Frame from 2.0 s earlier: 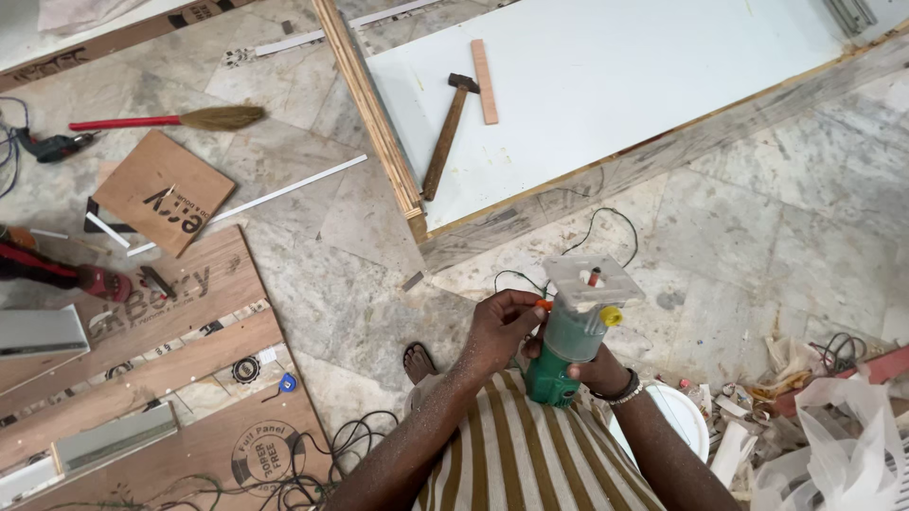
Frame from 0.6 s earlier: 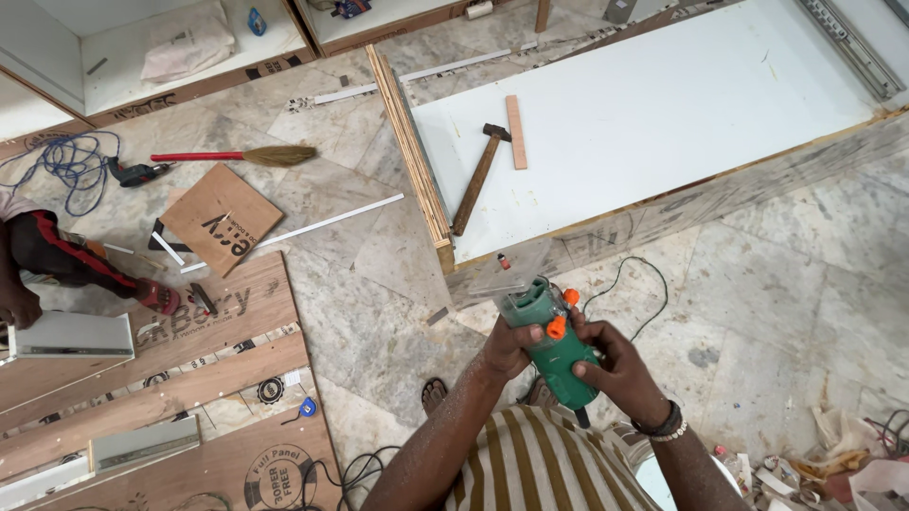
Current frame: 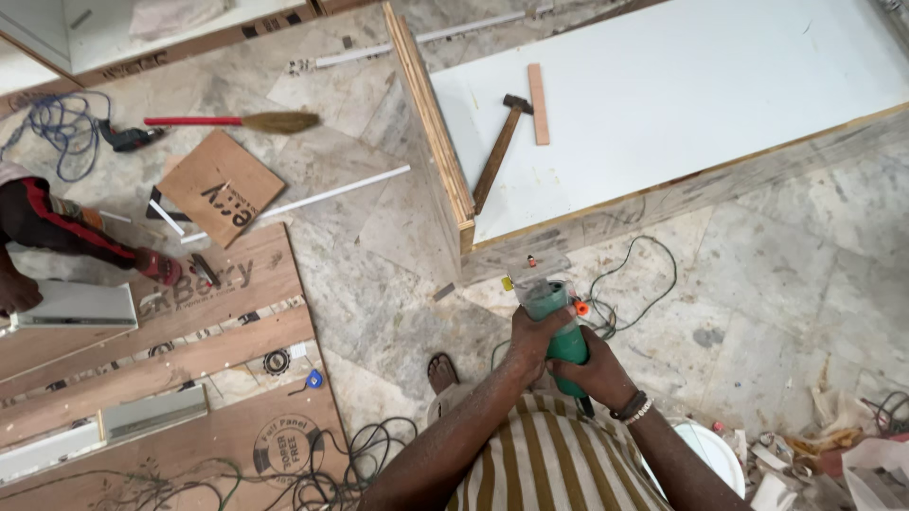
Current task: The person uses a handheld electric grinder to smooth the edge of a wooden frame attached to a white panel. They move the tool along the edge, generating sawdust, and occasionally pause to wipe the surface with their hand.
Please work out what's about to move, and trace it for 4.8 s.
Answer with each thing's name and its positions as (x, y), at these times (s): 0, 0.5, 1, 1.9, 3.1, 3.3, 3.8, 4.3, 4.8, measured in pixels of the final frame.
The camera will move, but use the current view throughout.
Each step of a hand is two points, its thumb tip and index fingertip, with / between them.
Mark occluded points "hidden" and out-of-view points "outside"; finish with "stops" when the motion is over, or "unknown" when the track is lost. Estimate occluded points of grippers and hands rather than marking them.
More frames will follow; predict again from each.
green handheld electric trimmer: (558, 329) (546, 343) (505, 346) (500, 350) (497, 350) (497, 350) (500, 348) (508, 344) (514, 342)
left hand: (568, 310)/(566, 299) (557, 314)/(551, 316) (513, 324)/(502, 323) (509, 333)/(500, 332) (504, 330)/(500, 331) (504, 330)/(502, 333) (507, 330)/(505, 332) (517, 323)/(515, 329) (522, 321)/(512, 321)
right hand: (553, 366)/(561, 341) (538, 375)/(548, 356) (495, 372)/(503, 349) (487, 375)/(499, 362) (483, 375)/(497, 361) (485, 372)/(498, 359) (489, 369)/(501, 355) (499, 368)/(508, 354) (505, 370)/(514, 359)

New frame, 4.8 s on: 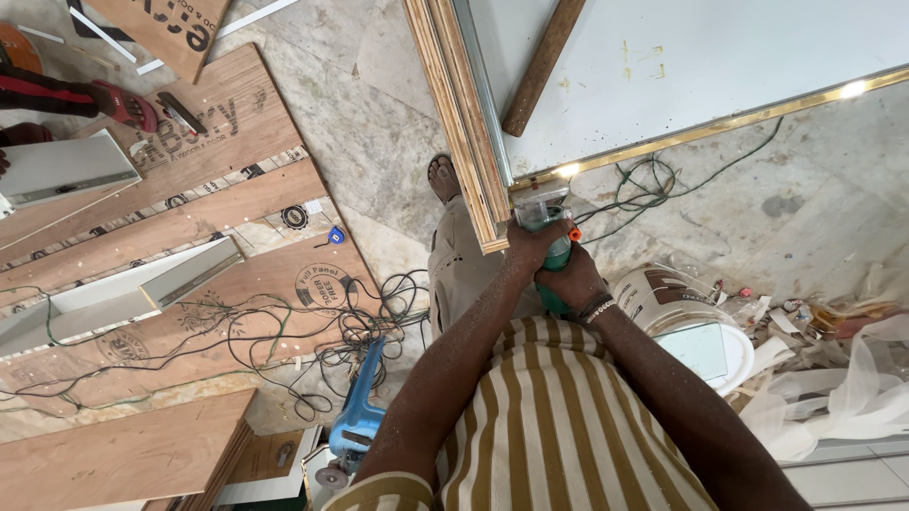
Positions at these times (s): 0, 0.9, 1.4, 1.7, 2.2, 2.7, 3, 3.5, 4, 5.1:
green handheld electric trimmer: (551, 243) (561, 238) (628, 247) (638, 244) (581, 249) (557, 259) (554, 250) (571, 249) (570, 245) (580, 239)
left hand: (566, 222)/(553, 213) (579, 220)/(563, 216) (552, 206)/(554, 204) (525, 183)/(536, 186) (565, 240)/(558, 222) (571, 239)/(557, 225) (566, 224)/(552, 219) (586, 227)/(576, 222) (589, 223)/(574, 211) (599, 220)/(584, 213)
right hand: (536, 277)/(548, 256) (545, 271)/(557, 252) (601, 276)/(612, 258) (614, 275)/(623, 255) (566, 285)/(581, 259) (546, 295)/(561, 270) (546, 283)/(562, 250) (560, 283)/(575, 260) (557, 276)/(566, 259) (566, 274)/(579, 253)

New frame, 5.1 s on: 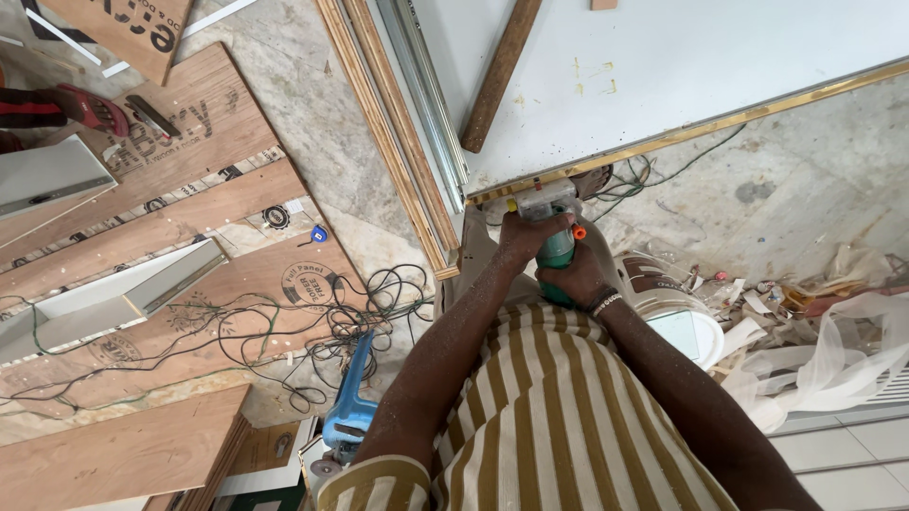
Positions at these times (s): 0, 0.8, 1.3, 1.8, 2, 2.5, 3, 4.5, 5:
green handheld electric trimmer: (552, 238) (557, 239) (564, 235) (568, 236) (571, 234) (575, 233) (577, 230) (576, 228) (568, 230)
left hand: (569, 220)/(555, 213) (574, 219)/(560, 215) (580, 214)/(571, 211) (587, 212)/(572, 203) (589, 212)/(575, 208) (593, 210)/(576, 210) (594, 208)/(575, 209) (571, 231)/(555, 200) (587, 214)/(573, 202)
right hand: (540, 273)/(553, 252) (541, 275)/(557, 251) (551, 272)/(564, 248) (557, 270)/(569, 248) (559, 269)/(569, 250) (562, 268)/(570, 249) (565, 265)/(573, 248) (564, 260)/(574, 243) (555, 263)/(563, 245)

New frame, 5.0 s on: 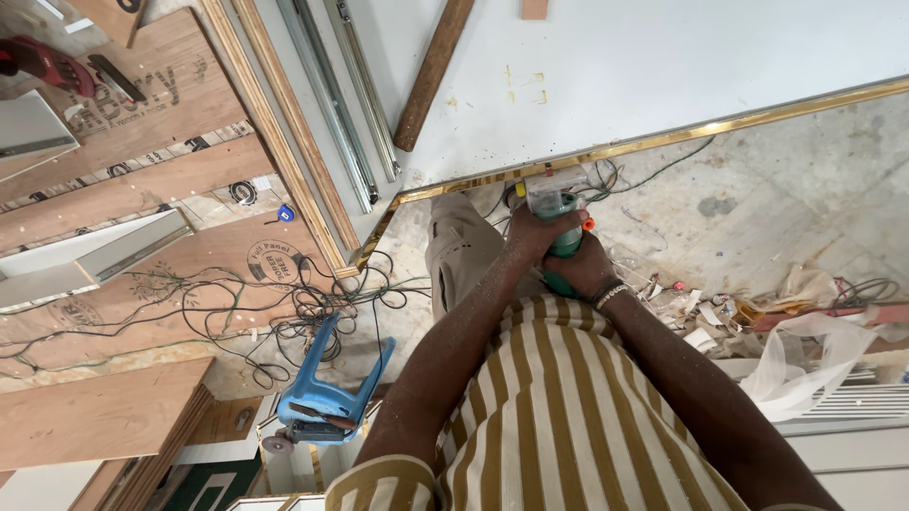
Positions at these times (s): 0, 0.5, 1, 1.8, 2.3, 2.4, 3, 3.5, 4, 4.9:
green handheld electric trimmer: (561, 230) (547, 233) (532, 238) (524, 240) (520, 242) (518, 244) (524, 244) (547, 238) (579, 227) (598, 221)
left hand: (581, 215)/(568, 203) (565, 219)/(552, 208) (548, 227)/(539, 215) (539, 231)/(531, 216) (533, 232)/(530, 220) (534, 233)/(529, 220) (538, 234)/(530, 218) (563, 228)/(552, 216) (598, 215)/(583, 201) (620, 206)/(600, 197)
right hand: (545, 262)/(555, 245) (531, 264)/(550, 234) (515, 264)/(535, 230) (511, 271)/(522, 256) (508, 273)/(520, 258) (507, 273)/(519, 259) (510, 273)/(524, 257) (530, 267)/(552, 234) (563, 259)/(573, 245) (582, 250)/(592, 237)

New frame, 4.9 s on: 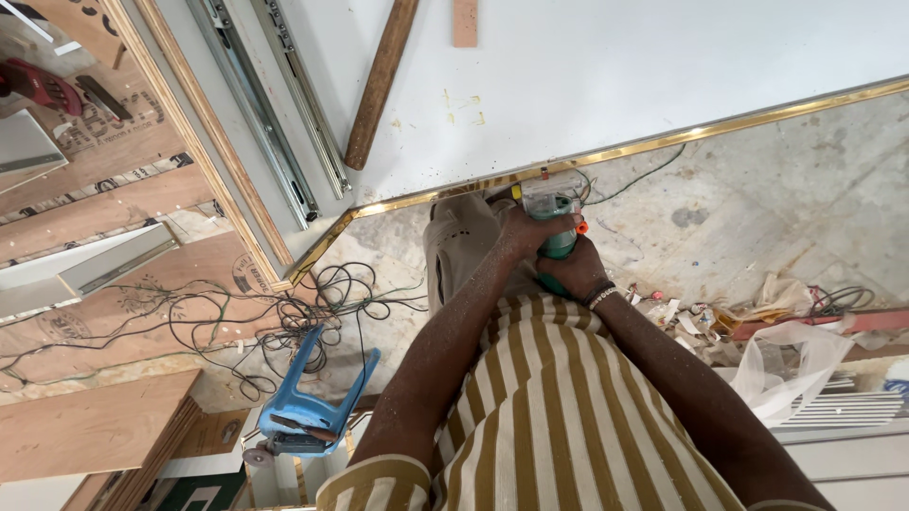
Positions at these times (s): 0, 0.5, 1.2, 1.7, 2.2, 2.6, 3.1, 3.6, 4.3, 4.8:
green handheld electric trimmer: (555, 234) (558, 233) (536, 236) (520, 240) (506, 246) (509, 248) (485, 235) (500, 227) (519, 262) (523, 262)
left hand: (573, 220)/(558, 210) (575, 219)/(562, 207) (552, 224)/(544, 209) (535, 231)/(530, 218) (520, 234)/(518, 221) (523, 238)/(518, 222) (494, 226)/(491, 210) (510, 217)/(504, 199) (533, 251)/(529, 235) (539, 253)/(532, 237)
right hand: (541, 264)/(552, 250) (542, 266)/(552, 251) (521, 267)/(533, 253) (506, 269)/(517, 252) (495, 277)/(509, 256) (496, 276)/(509, 262) (472, 270)/(498, 240) (488, 263)/(511, 236) (503, 292)/(513, 271) (511, 293)/(524, 273)

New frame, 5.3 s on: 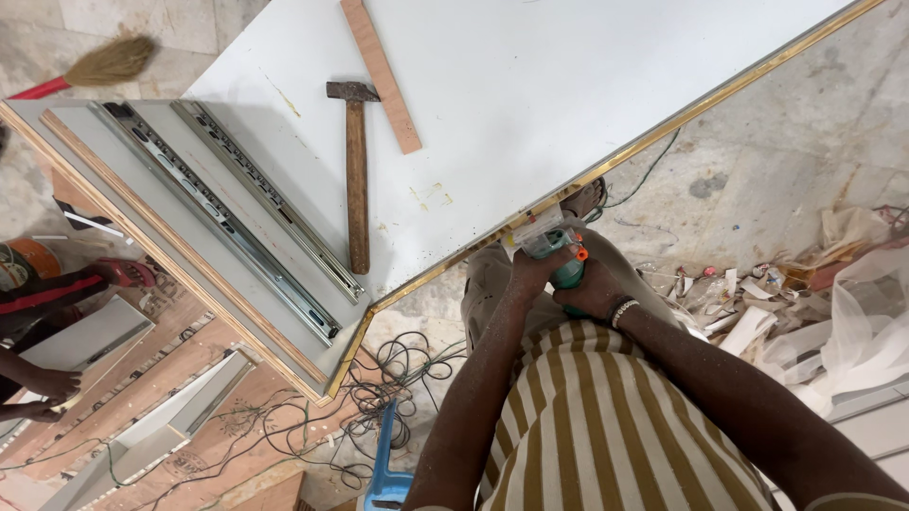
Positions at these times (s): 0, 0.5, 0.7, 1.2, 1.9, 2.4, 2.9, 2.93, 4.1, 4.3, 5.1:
green handheld electric trimmer: (560, 260) (569, 258) (570, 258) (570, 257) (551, 262) (554, 259) (563, 253) (563, 253) (603, 231) (609, 227) (730, 196)
right hand: (556, 297)/(568, 268) (566, 293)/(573, 276) (567, 293)/(574, 276) (566, 293)/(575, 274) (551, 298)/(560, 273) (553, 292)/(560, 268) (561, 287)/(570, 267) (562, 287)/(570, 267) (592, 269)/(596, 242) (597, 266)/(600, 239) (698, 228)/(692, 204)

